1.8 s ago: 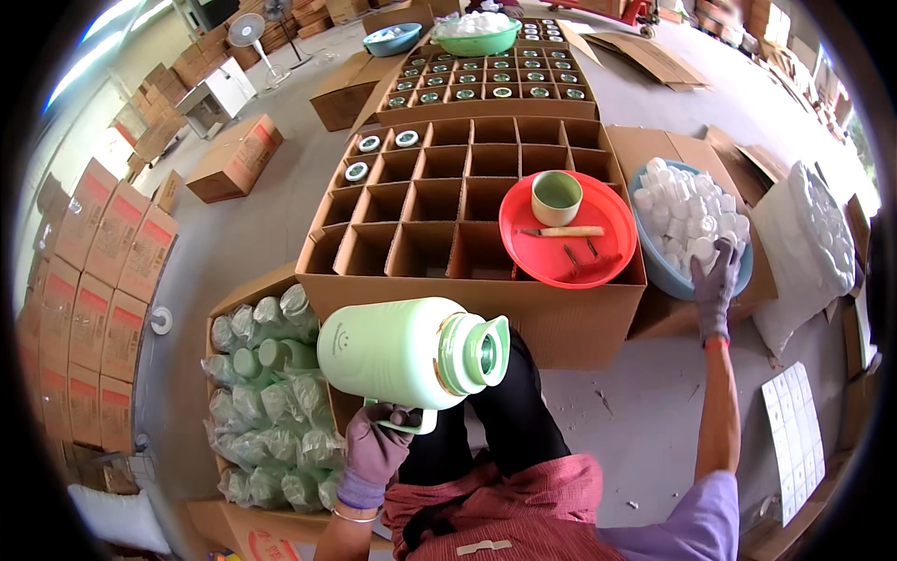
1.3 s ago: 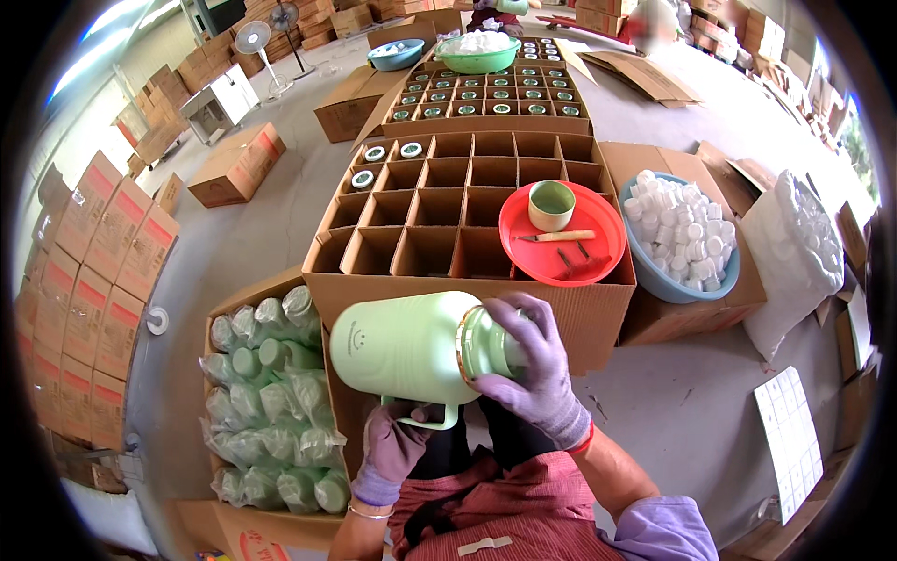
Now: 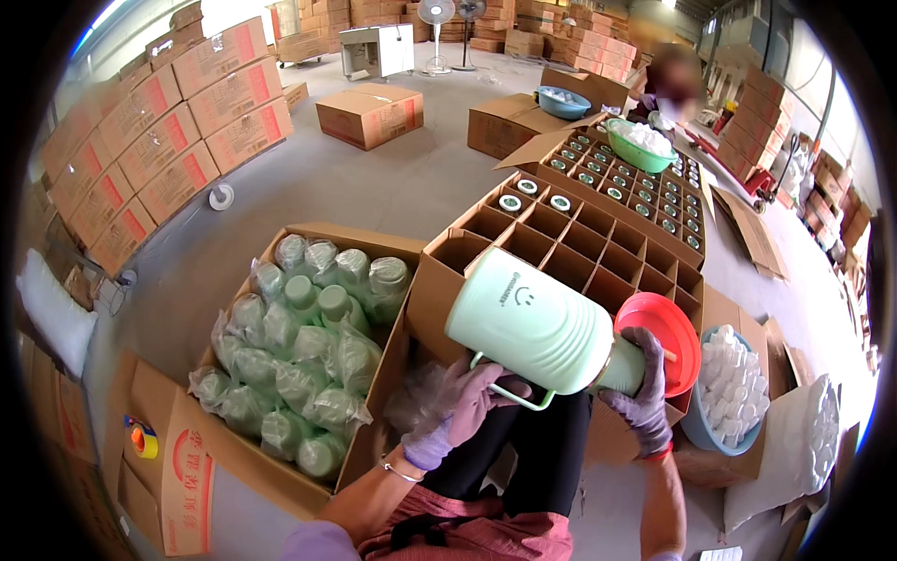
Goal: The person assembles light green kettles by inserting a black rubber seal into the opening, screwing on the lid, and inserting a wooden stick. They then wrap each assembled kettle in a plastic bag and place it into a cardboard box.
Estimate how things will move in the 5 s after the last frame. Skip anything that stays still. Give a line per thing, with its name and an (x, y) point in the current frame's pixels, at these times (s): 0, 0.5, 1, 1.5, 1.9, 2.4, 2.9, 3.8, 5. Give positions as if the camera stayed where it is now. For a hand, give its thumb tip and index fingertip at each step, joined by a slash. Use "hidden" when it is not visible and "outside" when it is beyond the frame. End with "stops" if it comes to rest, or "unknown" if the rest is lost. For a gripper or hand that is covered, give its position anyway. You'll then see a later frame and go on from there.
light green kettle: (533, 325) (593, 318) (512, 299) (531, 443) (495, 489) (500, 478) (496, 482) (499, 492) (499, 492)
light green cup lid: (621, 366) (586, 403) (594, 338) (570, 366) (527, 422) (533, 419) (529, 422) (528, 429) (528, 429)
clear plastic bag: hidden hidden hidden hidden hidden hidden (342, 256) (429, 305) (556, 269)
left hand: (491, 369)/(510, 361) (535, 345)/(529, 268) (471, 325)/(488, 333) (484, 465)/(520, 447) (376, 331)/(376, 316) (381, 315)/(383, 309) (349, 293)/(356, 292) (405, 317)/(410, 294) (495, 283)/(500, 275)
right hand: (603, 389)/(639, 330) (576, 381)/(580, 338) (640, 383)/(612, 356) (603, 350)/(572, 342) (546, 408)/(528, 394) (540, 384)/(526, 379) (535, 382)/(520, 371) (497, 344)/(516, 295) (615, 261)/(634, 251)

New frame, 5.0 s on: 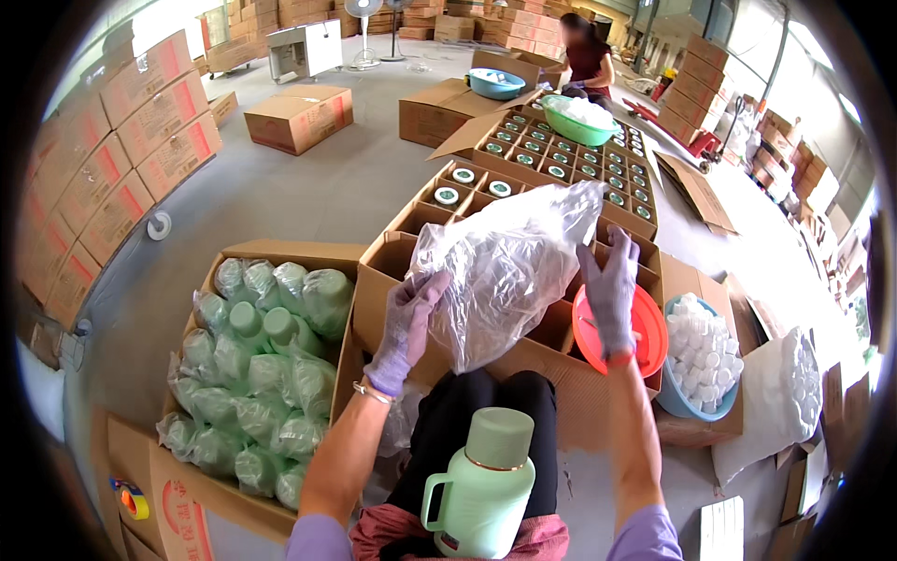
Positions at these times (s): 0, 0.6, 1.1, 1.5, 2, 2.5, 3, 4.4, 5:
light green kettle: (484, 502) (484, 502) (484, 502) (471, 502) (467, 493) (312, 402) (314, 332) (324, 336) (324, 336)
clear plastic bag: (502, 266) (498, 346) (514, 351) (493, 464) (469, 477) (300, 406) (315, 322) (325, 331) (325, 331)
light green kettle: (299, 341) (299, 341) (299, 341) (299, 341) (299, 341) (299, 341) (299, 341) (272, 286) (469, 516)
light green cup lid: (279, 325) (279, 325) (279, 325) (279, 325) (279, 325) (279, 325) (279, 325) (263, 232) (474, 479)
left hand: (438, 290)/(442, 279) (432, 387)/(452, 388) (462, 435)/(468, 411) (404, 523)/(412, 509) (411, 498)/(413, 474) (337, 450)/(340, 435) (337, 359)/(336, 363) (260, 303)/(250, 297) (484, 402)/(497, 395)
right hand: (566, 250)/(585, 235) (562, 409)/(579, 386) (568, 413)/(578, 392) (516, 521)/(525, 498) outside/(505, 546) (406, 421)/(388, 398) (430, 416)/(415, 398) (426, 407)/(417, 381) (467, 500)/(474, 439)

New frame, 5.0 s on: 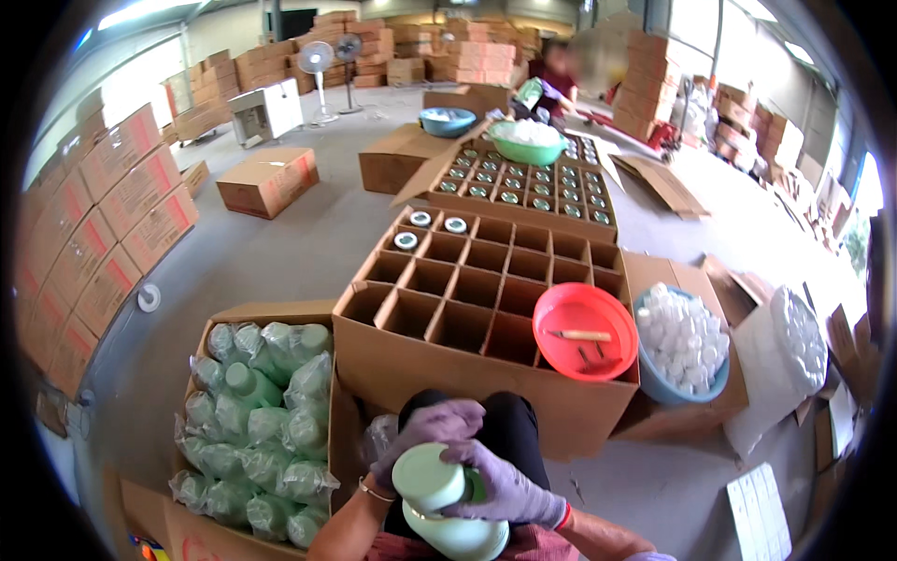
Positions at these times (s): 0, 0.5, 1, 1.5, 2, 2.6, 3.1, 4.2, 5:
light green kettle: (462, 527) (485, 508) (479, 504) (481, 513) (487, 435) (451, 368) (403, 300) (394, 293) (433, 311)
light green cup lid: (429, 477) (474, 408) (609, 310) (583, 308) stops
wooden-handled knife: (582, 335) (582, 335) (582, 335) (568, 336) (510, 382) (529, 384) (469, 395) (461, 473) (452, 479)
left hand: (455, 420)/(469, 413) (461, 468)/(434, 418) (471, 463)/(467, 435) (467, 493)/(474, 456) (473, 487)/(512, 415) (452, 413)/(449, 330) (438, 380)/(451, 347) (428, 388)/(404, 375) (462, 391)/(423, 365)
right hand: (448, 508)/(444, 451) (474, 415)/(491, 380) (568, 330)/(569, 325) (569, 321)/(565, 319) (518, 400)/(505, 368) (539, 403)/(514, 382) (487, 417)/(481, 400) (430, 430)/(415, 462) (444, 420)/(416, 444)

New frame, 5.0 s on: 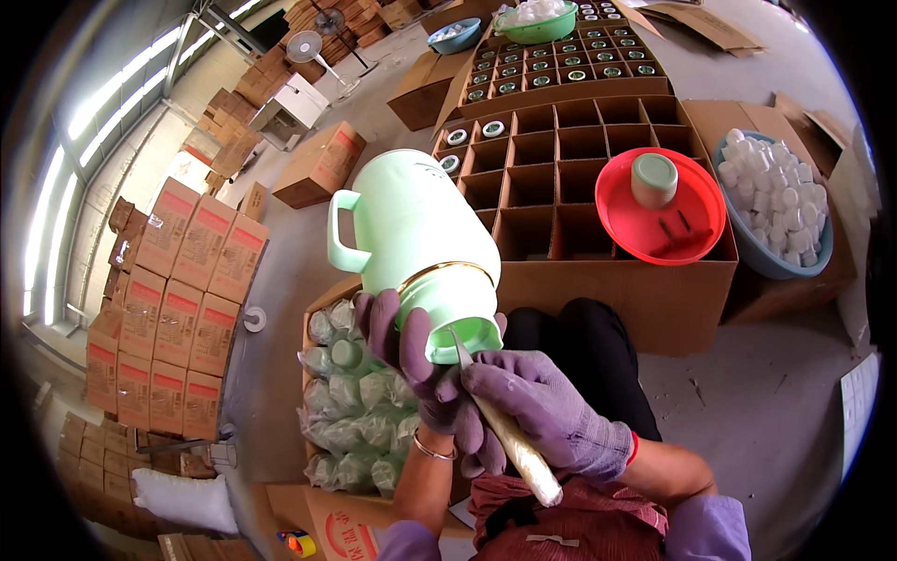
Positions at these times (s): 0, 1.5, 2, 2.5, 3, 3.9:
light green kettle: (425, 245) (546, 415) (556, 433) (538, 420) (543, 434) (540, 393)
wooden-handled knife: (505, 428) (642, 220) (642, 220) (642, 220) (642, 220) hidden
green kettle base with black center: hidden (542, 359) (555, 388) (526, 363) (545, 380) (549, 194)
left hand: (504, 321)/(426, 311) (467, 391)/(493, 360) (475, 388)/(503, 365) (510, 411)/(527, 361) (505, 405)/(515, 352) (536, 330)/(537, 294)
right hand: (470, 368)/(447, 398) (546, 398)/(546, 375) (597, 387)/(596, 341) (546, 398)/(527, 341) (575, 402)/(571, 329) (544, 200)/(549, 174)

